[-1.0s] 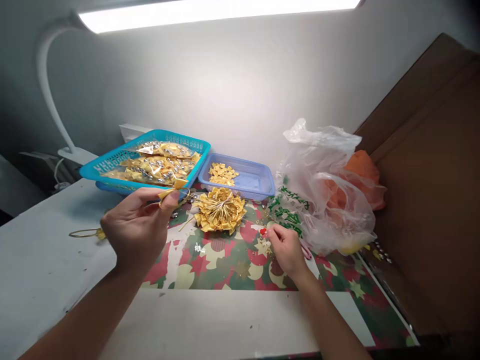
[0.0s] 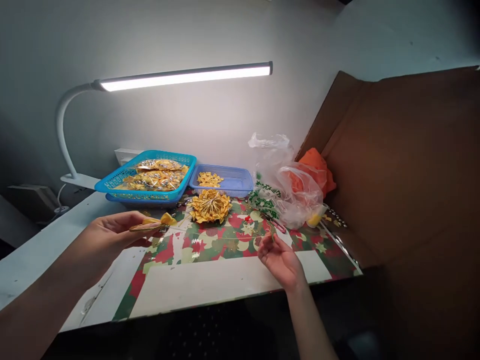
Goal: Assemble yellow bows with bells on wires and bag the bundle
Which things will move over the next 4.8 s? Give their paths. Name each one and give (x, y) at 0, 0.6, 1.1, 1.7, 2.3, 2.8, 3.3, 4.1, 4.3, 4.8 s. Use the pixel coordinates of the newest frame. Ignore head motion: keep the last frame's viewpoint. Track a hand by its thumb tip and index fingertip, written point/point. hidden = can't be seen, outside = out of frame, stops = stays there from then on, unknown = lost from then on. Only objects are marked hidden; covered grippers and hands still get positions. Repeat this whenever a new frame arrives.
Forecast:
yellow bow with bell and gold loop: (161, 222) (216, 253) (78, 283) (41, 304) (101, 314) (81, 345) hidden (223, 216) (226, 217) (225, 220)
needle with thin gold thread: (251, 236) hidden hidden (283, 284) (237, 354) (248, 325) (256, 306) (233, 222) stops
left hand: (161, 223)/(156, 226) (224, 260)/(211, 261) (73, 311)/(52, 294) (50, 299)/(33, 313) (100, 325)/(88, 326) (93, 347)/(75, 350) unknown
right hand: (269, 234)/(273, 234) (236, 262)/(211, 270) (294, 249)/(303, 264) (329, 277)/(328, 284) (259, 340)/(264, 350) (299, 245)/(290, 239) (266, 250)/(264, 247) (240, 215)/(238, 218) (237, 220)/(235, 225) (238, 224)/(234, 229)

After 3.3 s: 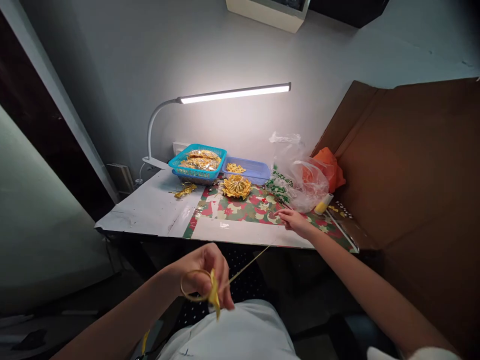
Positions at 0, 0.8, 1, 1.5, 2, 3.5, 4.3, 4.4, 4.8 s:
yellow bow with bell and gold loop: (214, 293) (248, 188) (249, 190) (248, 193) (248, 194) (248, 197) stops
needle with thin gold thread: (266, 248) (255, 192) (254, 193) (254, 195) stops
left hand: (211, 286)/(212, 287) (248, 188)/(243, 191) (249, 189)/(242, 194) (249, 193)/(242, 198) (249, 193)/(244, 197) (250, 195)/(243, 201) stops
right hand: (276, 212)/(275, 215) (260, 188)/(258, 190) (257, 193)/(255, 196) (257, 196)/(254, 199) stops

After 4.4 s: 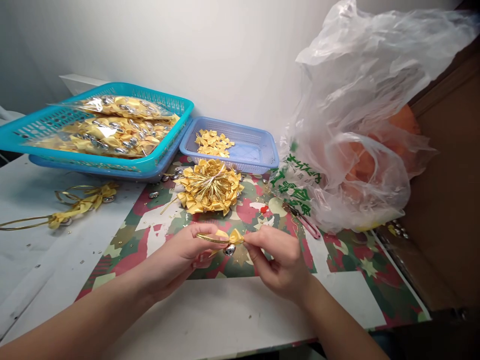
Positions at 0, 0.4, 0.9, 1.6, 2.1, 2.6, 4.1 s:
yellow bow with bell and gold loop: (231, 240) (232, 240) (233, 239) (229, 232) (231, 235) (229, 234) (226, 222)
needle with thin gold thread: (243, 241) (243, 241) hidden hidden hidden hidden (345, 216)
left hand: (235, 240)/(210, 249) (233, 242)/(207, 252) (237, 239)/(206, 257) (233, 233)/(219, 245) (229, 239)/(229, 245) (232, 237)/(228, 245) (231, 223)/(219, 234)
right hand: (253, 244)/(241, 254) (251, 243)/(243, 254) (244, 243)/(240, 254) (241, 232)/(238, 232) (242, 240)/(239, 236) (242, 236)/(238, 235) (404, 210)/(427, 218)

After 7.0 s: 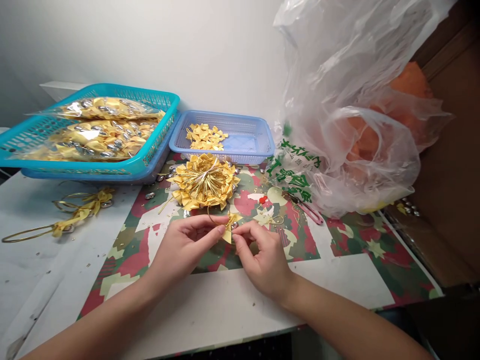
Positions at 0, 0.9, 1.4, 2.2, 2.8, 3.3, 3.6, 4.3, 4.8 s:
left hand: (227, 228)/(229, 223) (226, 231)/(230, 223) (229, 231)/(230, 223) (229, 225)/(225, 233) (227, 226)/(225, 231) (227, 231)/(228, 229) (225, 232)/(227, 226) (226, 227)/(226, 228) (227, 231)/(230, 234)

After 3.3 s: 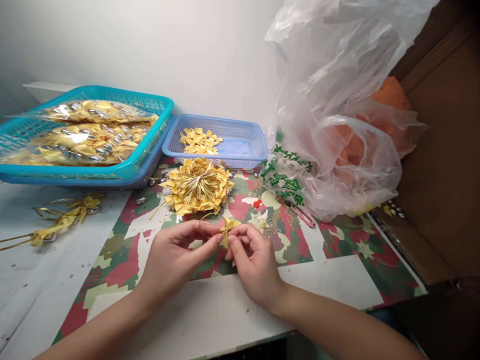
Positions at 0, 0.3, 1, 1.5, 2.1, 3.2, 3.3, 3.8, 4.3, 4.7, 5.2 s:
yellow bow with bell and gold loop: (227, 230) (227, 230) (226, 232) (227, 233) (223, 236) (224, 238) (224, 238) (225, 238) (227, 237) (224, 237) (223, 240)
left hand: (221, 237)/(222, 235) (219, 237)/(221, 231) (220, 232)/(220, 233) (221, 236)/(224, 240) (219, 238)/(217, 235) (222, 229)/(215, 240) (222, 229)/(215, 239) (223, 231)/(218, 239) (222, 232)/(217, 242) (219, 227)/(212, 246) (224, 235)/(220, 242)
right hand: (230, 238)/(228, 243) (230, 237)/(228, 242) (229, 236)/(228, 242) (230, 235)/(228, 241) (227, 237)/(225, 243) (229, 247)/(231, 248) (229, 248)/(232, 248) (230, 248)/(235, 249) (232, 246)/(235, 250) (231, 246)/(235, 248) (228, 248)/(232, 250)

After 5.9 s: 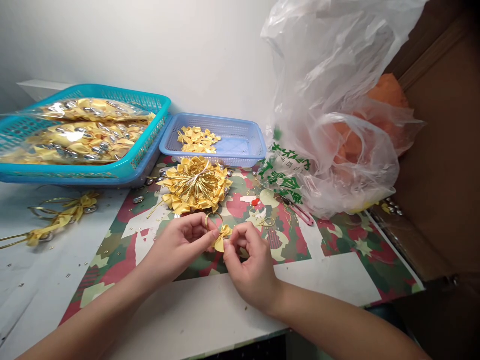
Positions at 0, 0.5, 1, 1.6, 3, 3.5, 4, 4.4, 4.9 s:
yellow bow with bell and gold loop: (223, 237) (225, 236) (228, 235) (225, 233) (223, 236) (221, 237) (218, 226) (220, 228) (216, 225)
left hand: (223, 231)/(216, 241) (224, 230)/(216, 238) (225, 235)/(220, 243) (223, 237)/(221, 239) (225, 234)/(215, 250) (227, 236)/(214, 252) (218, 224)/(209, 237) (220, 228)/(215, 239) (218, 230)/(210, 245)
right hand: (228, 245)/(233, 248) (230, 244)/(234, 248) (232, 242)/(238, 250) (230, 242)/(232, 248) (232, 234)/(232, 235) (234, 228)/(231, 232) (223, 244)/(224, 246) (226, 239)/(225, 252) (226, 238)/(225, 242)

